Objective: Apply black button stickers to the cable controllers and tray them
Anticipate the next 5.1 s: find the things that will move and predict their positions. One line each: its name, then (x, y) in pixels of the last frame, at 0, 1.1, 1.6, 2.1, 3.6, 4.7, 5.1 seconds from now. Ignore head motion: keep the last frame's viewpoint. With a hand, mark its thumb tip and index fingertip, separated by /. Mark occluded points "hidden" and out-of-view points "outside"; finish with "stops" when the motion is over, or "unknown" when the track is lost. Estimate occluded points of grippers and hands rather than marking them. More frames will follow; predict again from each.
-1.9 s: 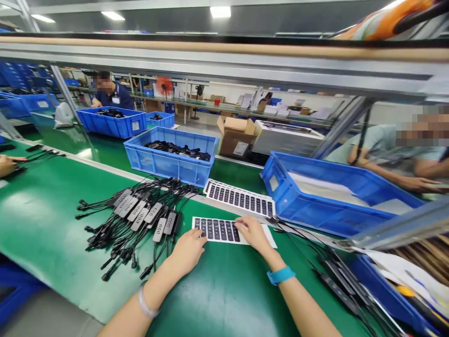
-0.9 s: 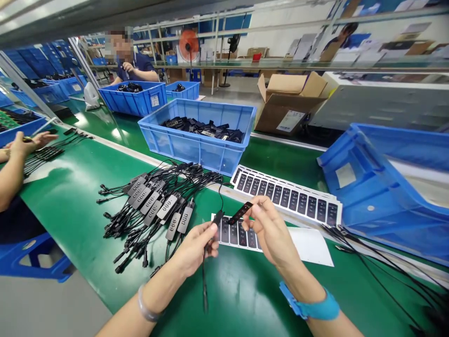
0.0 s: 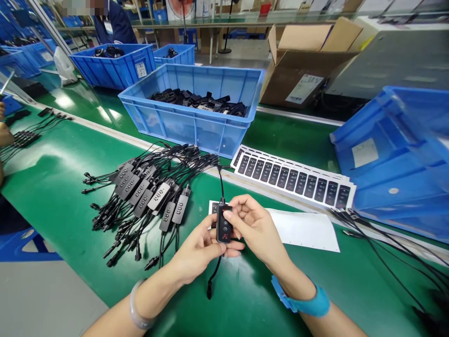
white sticker backing sheet: (275, 227) (275, 227) (275, 227) (275, 227) (263, 226) (273, 226) (273, 226)
black cable controller: (180, 209) (180, 209) (180, 209) (180, 209) (180, 209) (196, 210) (214, 215)
black button sticker: (261, 224) (261, 224) (261, 224) (261, 224) (261, 224) (236, 193) (234, 199)
left hand: (237, 245)/(232, 219) (236, 239)/(232, 216) (238, 241)/(233, 218) (242, 249)/(236, 223) (216, 234)/(224, 225) (207, 216)/(201, 202) (227, 235)/(221, 214)
right hand: (224, 211)/(231, 209) (224, 211)/(230, 209) (223, 211)/(229, 209) (213, 235)/(216, 197) (297, 227)/(286, 216) (255, 195)/(258, 194) (246, 197)/(252, 198)

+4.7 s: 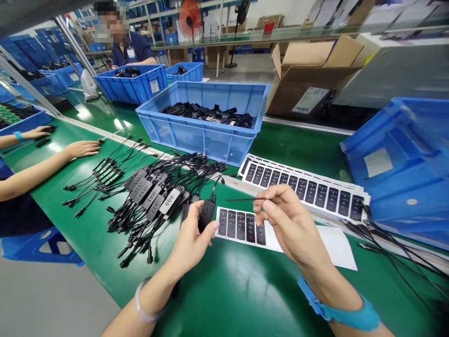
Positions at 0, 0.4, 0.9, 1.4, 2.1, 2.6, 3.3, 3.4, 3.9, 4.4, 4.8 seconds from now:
black cable controller: (206, 215) (224, 220) (230, 225) (234, 226) (236, 228) (235, 228) (237, 227) (237, 227) (236, 228) (232, 226) (229, 225)
black button sticker: (245, 199) (243, 205) (236, 217) (236, 230) (237, 231) (237, 231) (237, 232) (238, 232) (236, 230) (232, 228) (228, 225)
left hand: (217, 220)/(211, 208) (237, 239)/(231, 220) (241, 245)/(238, 223) (245, 246)/(243, 220) (245, 248)/(244, 221) (243, 246)/(245, 223) (246, 246)/(246, 222) (246, 246)/(246, 222) (245, 244)/(244, 221) (243, 235)/(243, 239) (229, 221)/(234, 231)
right hand: (263, 200)/(266, 201) (255, 203)/(260, 205) (250, 206)/(253, 210) (240, 213)/(245, 219) (239, 214)/(245, 218) (240, 214)/(244, 217) (239, 215)/(244, 218) (239, 216)/(244, 218) (238, 216)/(244, 204) (234, 210)/(225, 207) (230, 216)/(226, 197)

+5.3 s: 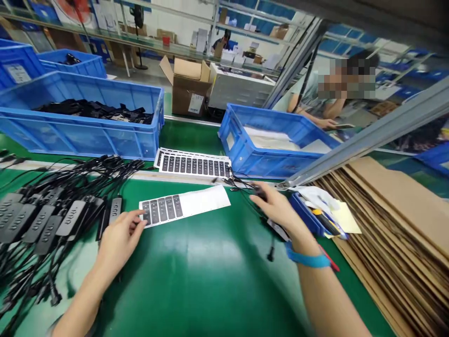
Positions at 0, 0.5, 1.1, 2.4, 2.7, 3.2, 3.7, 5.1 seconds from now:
black cable controller: (116, 210) (116, 210) (100, 213) (115, 199) (120, 202) (115, 200) (115, 201) (119, 200)
black button sticker: (177, 205) (177, 205) (165, 178) (148, 214) (153, 210) (147, 215) (148, 216) (150, 217)
left hand: (147, 220)/(146, 214) (151, 229)/(158, 221) (128, 221)/(121, 206) (156, 226)/(155, 206) (155, 224)/(155, 211) (158, 228)/(156, 207) (156, 228)/(155, 206) (156, 224)/(156, 206)

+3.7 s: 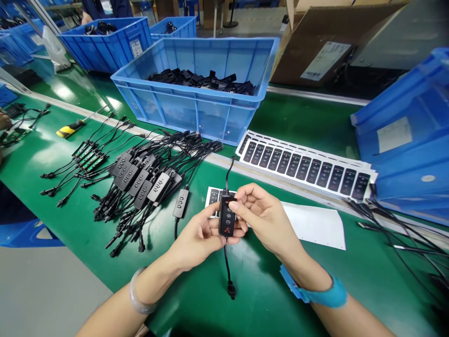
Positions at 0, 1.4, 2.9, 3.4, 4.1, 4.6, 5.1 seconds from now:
black button sticker: (242, 207) (242, 207) (242, 207) (242, 207) (242, 207) (242, 207) (262, 202)
left hand: (239, 240)/(234, 205) (239, 235)/(234, 203) (243, 231)/(243, 226) (234, 221)/(235, 221) (224, 235)/(232, 220) (225, 235)/(229, 216) (204, 214)/(203, 203)
right hand: (228, 203)/(237, 203) (229, 204)/(237, 203) (234, 196)/(224, 197) (235, 206)/(227, 187) (329, 230)/(317, 214) (250, 202)/(248, 193) (281, 199)/(277, 201)

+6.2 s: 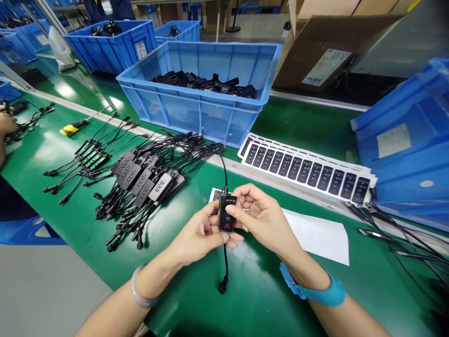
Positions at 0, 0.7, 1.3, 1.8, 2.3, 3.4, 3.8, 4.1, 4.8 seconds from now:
white sticker backing sheet: (279, 226) (279, 226) (279, 226) (279, 226) (279, 226) (279, 226) (274, 220) (274, 225) (270, 220)
black cable controller: (226, 213) (227, 214) (227, 214) (227, 214) (227, 214) (228, 211) outside hidden hidden
black button sticker: (235, 211) (235, 211) (235, 211) (235, 211) (235, 211) (235, 211) (235, 211) (235, 211) (242, 201)
left hand: (239, 236)/(235, 205) (238, 236)/(235, 206) (240, 235)/(235, 205) (239, 231)/(235, 205) (241, 233)/(236, 202) (235, 217)/(233, 226) (222, 218)/(224, 202) (207, 213)/(219, 205) (188, 201)/(190, 190)
right hand: (227, 205)/(233, 201) (226, 207)/(232, 202) (226, 206)/(232, 203) (226, 206)/(231, 203) (226, 206)/(235, 194) (226, 205)/(219, 192) (441, 249)/(438, 217) (388, 252)/(382, 233) (261, 195)/(258, 198)

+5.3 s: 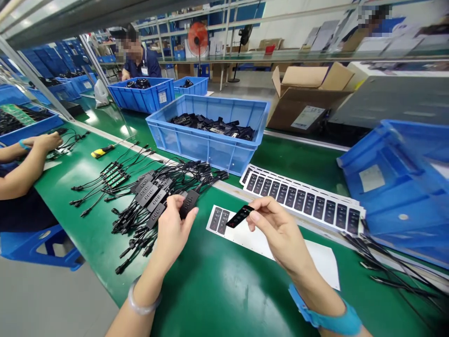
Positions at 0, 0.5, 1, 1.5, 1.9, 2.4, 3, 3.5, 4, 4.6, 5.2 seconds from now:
white sticker backing sheet: (268, 243) (268, 243) (268, 243) (268, 243) (268, 243) (268, 243) (268, 243) (268, 243) (271, 244) (267, 230) (263, 226)
black cable controller: (188, 204) (222, 220) (229, 224) (229, 225) (229, 225) (230, 226) (234, 233) (223, 226) (427, 309) hidden hidden
black button sticker: (240, 216) (231, 224) (231, 225) (230, 226) (230, 226) (231, 227) (233, 233) (223, 226) hidden hidden hidden
black button sticker: (223, 222) (223, 222) (223, 222) (223, 222) (223, 222) (223, 222) (223, 222) (223, 222) (223, 222) (241, 219) (235, 204)
left hand: (195, 208)/(188, 201) (234, 236)/(227, 217) (238, 244)/(234, 220) (238, 243)/(235, 221) (239, 240)/(235, 220) (241, 239)/(235, 221) (245, 241)/(244, 243) (233, 227)/(232, 234) (213, 231)/(224, 221) (205, 229)/(213, 223) (187, 212)/(184, 206)
right hand: (250, 210)/(251, 214) (234, 213)/(240, 215) (232, 214)/(236, 215) (231, 216)/(235, 216) (231, 217)/(235, 215) (232, 217)/(237, 210) (233, 211)/(228, 220) (228, 215)/(224, 201) (381, 286)/(377, 266) (248, 211)/(250, 214) (246, 197)/(246, 197)

